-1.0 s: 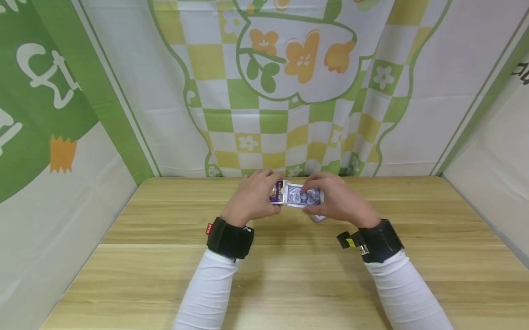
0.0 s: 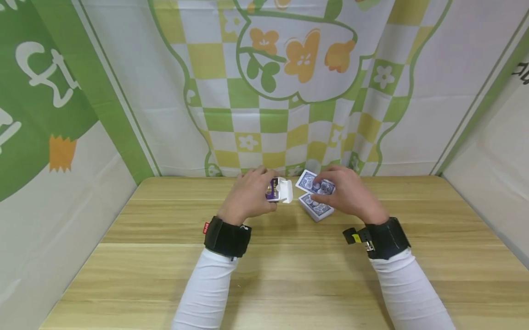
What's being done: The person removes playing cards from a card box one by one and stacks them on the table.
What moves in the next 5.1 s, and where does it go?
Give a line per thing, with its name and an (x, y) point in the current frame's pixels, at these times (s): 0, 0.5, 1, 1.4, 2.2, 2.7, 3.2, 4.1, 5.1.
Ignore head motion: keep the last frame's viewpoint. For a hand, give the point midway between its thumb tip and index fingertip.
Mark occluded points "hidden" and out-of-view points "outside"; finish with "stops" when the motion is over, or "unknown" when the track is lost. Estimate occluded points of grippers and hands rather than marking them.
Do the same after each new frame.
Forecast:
blue-backed playing card: (316, 184) (314, 185) (313, 195) (312, 199) stops
right hand: (304, 192) (301, 192) (303, 200) (302, 204) stops

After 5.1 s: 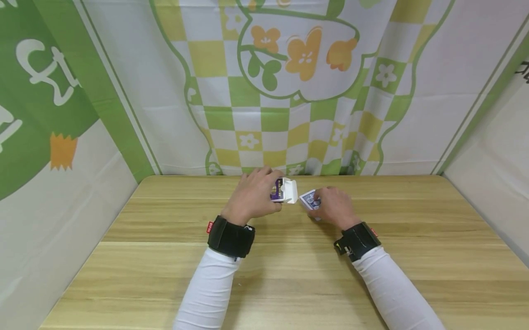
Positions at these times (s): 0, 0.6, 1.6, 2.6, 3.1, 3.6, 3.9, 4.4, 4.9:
purple and white card box: hidden (279, 190) (279, 190) (280, 190) (280, 190) (279, 187) (280, 185) (275, 175) (272, 189)
right hand: (303, 205) (303, 205) (305, 207) (305, 208) (305, 207) (305, 192) (305, 189) (309, 186) (310, 186)

